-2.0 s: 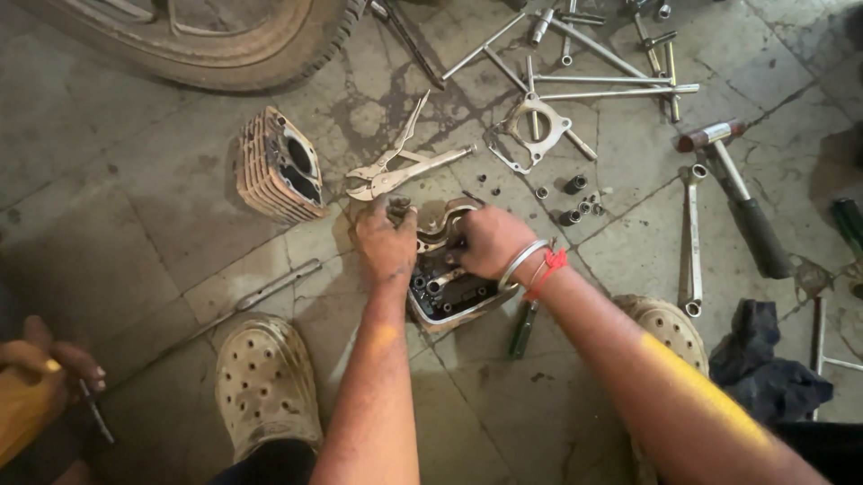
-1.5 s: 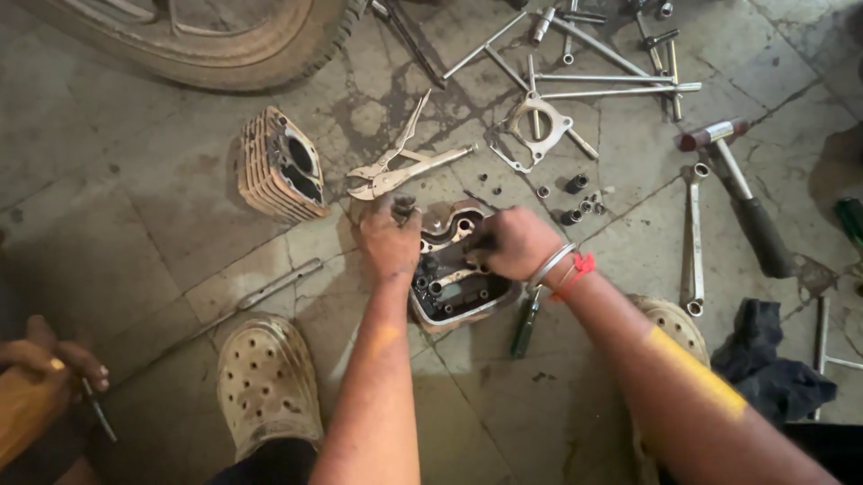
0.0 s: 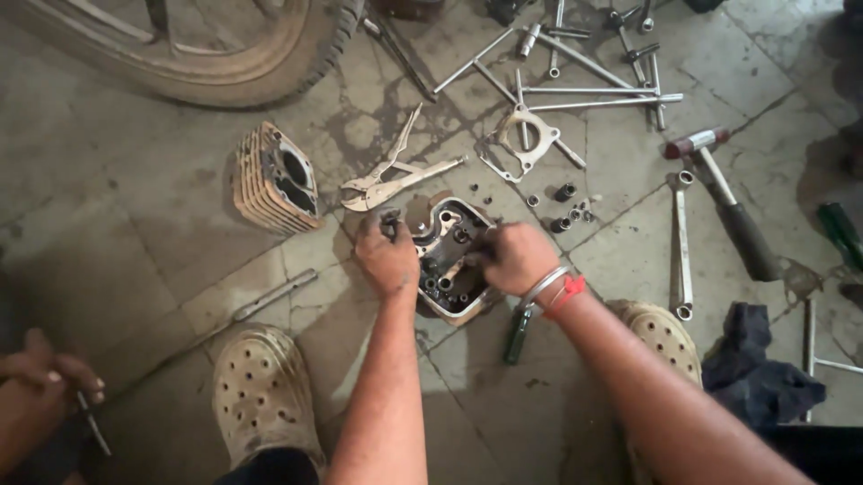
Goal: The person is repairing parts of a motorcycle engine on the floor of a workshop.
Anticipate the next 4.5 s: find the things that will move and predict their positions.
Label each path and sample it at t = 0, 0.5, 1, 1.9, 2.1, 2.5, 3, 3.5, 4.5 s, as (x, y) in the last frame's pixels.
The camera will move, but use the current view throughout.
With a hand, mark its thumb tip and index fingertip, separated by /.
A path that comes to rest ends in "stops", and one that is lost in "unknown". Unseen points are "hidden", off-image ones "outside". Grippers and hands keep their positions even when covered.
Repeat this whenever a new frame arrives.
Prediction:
left hand: (399, 220)/(388, 209) (400, 220)/(389, 210) (395, 221)/(387, 205) (398, 220)/(389, 208) (399, 220)/(389, 209) (396, 219)/(388, 208) (410, 222)/(388, 216) (455, 277)/(432, 258) (440, 277)/(420, 255)
right hand: (477, 258)/(474, 247) (467, 246)/(463, 236) (454, 259)/(462, 249) (474, 263)/(472, 253) (469, 267)/(469, 257) (469, 274)/(470, 265) (484, 255)/(490, 241) (507, 238)/(515, 234) (505, 237)/(512, 233)

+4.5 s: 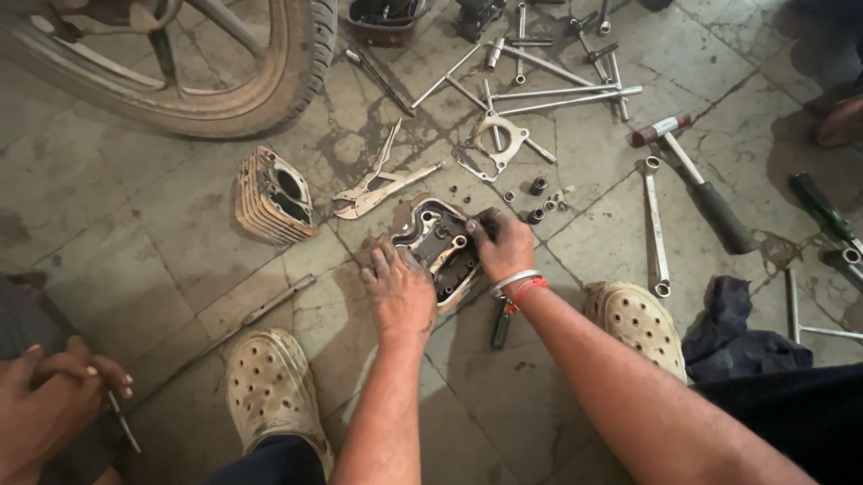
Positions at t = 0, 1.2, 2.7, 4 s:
engine cylinder head: (437, 255) (437, 255) (403, 276) (412, 276)
left hand: (415, 266)/(396, 247) (417, 268)/(406, 240) (393, 229)/(384, 226) (401, 251)/(384, 241)
right hand: (472, 223)/(480, 220) (471, 223)/(478, 220) (474, 226)/(475, 239) (503, 241)/(497, 244)

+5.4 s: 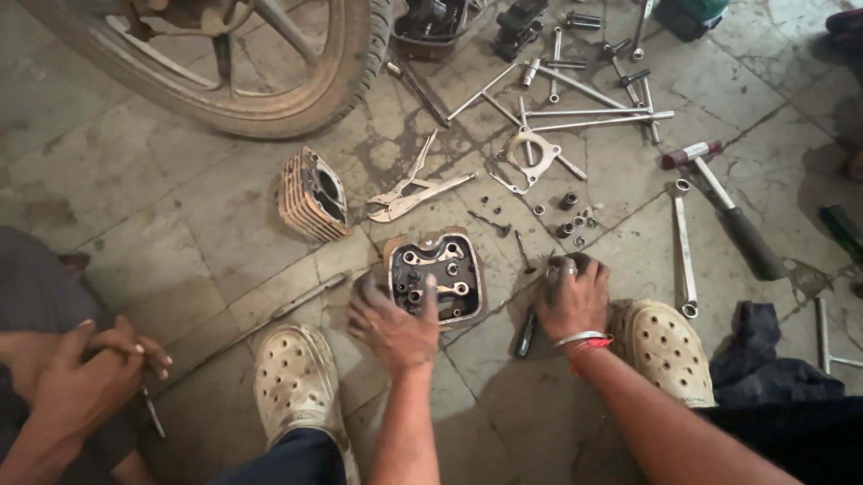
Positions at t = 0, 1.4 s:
left hand: (424, 278)/(363, 277) (444, 185)/(445, 190)
right hand: (542, 283)/(561, 263) (530, 293)/(541, 269)

